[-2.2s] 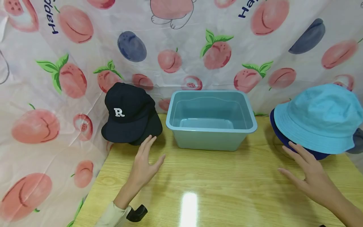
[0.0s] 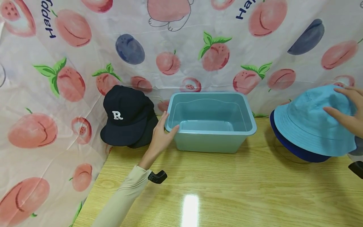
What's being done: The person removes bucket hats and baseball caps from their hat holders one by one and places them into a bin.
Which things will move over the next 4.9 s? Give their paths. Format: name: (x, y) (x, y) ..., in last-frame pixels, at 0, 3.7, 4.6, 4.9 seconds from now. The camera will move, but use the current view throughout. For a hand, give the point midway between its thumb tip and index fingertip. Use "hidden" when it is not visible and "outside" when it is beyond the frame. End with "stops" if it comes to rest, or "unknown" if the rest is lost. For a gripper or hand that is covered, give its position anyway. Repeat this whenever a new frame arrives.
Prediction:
light blue bucket hat: (318, 120) hidden (265, 86) (255, 88)

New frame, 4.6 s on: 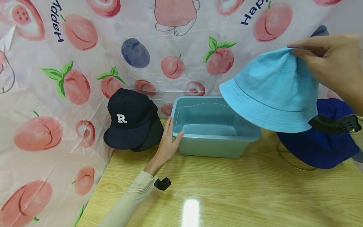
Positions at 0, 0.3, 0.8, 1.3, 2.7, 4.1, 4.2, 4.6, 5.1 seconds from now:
light blue bucket hat: (273, 90) (264, 92) (247, 94) (234, 99) (215, 108) (214, 118) (214, 119) (212, 121) (209, 124)
right hand: (293, 45) (282, 49) (259, 56) (240, 65) (219, 82) (212, 98) (211, 99) (211, 104) (211, 111)

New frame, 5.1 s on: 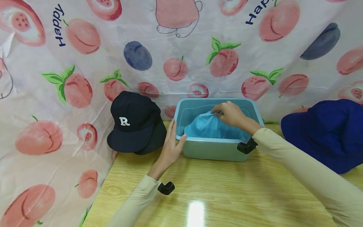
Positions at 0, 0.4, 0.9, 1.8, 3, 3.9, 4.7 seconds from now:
right hand: (214, 113) (213, 119) (218, 117) (237, 110) (268, 105) (289, 101) (307, 99)

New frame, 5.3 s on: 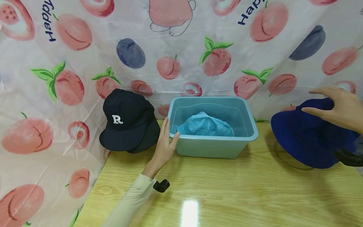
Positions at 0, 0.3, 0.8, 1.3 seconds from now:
right hand: (306, 99) (312, 100) (322, 103) (332, 100)

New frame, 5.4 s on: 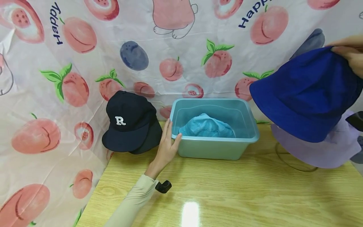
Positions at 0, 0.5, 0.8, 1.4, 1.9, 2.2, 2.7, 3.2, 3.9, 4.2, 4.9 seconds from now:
dark blue bucket hat: (307, 93) (288, 94) (276, 97) (255, 100) (242, 102) (234, 103) (222, 107) (219, 109) (216, 108) (213, 111) (211, 117)
right hand: (330, 43) (302, 44) (294, 49) (264, 58) (249, 64) (240, 65) (225, 72) (219, 76) (216, 75) (214, 80) (209, 91)

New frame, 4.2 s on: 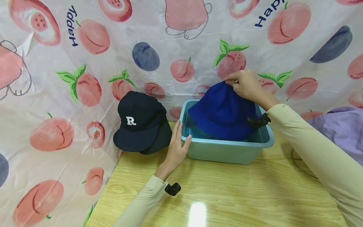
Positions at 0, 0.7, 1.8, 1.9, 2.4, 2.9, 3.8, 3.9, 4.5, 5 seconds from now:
dark blue bucket hat: (225, 113) (222, 120) (220, 128) stops
right hand: (226, 81) (220, 93) (219, 116) (220, 116) (230, 111) (244, 108) (264, 105) (266, 105) (277, 104) (288, 104)

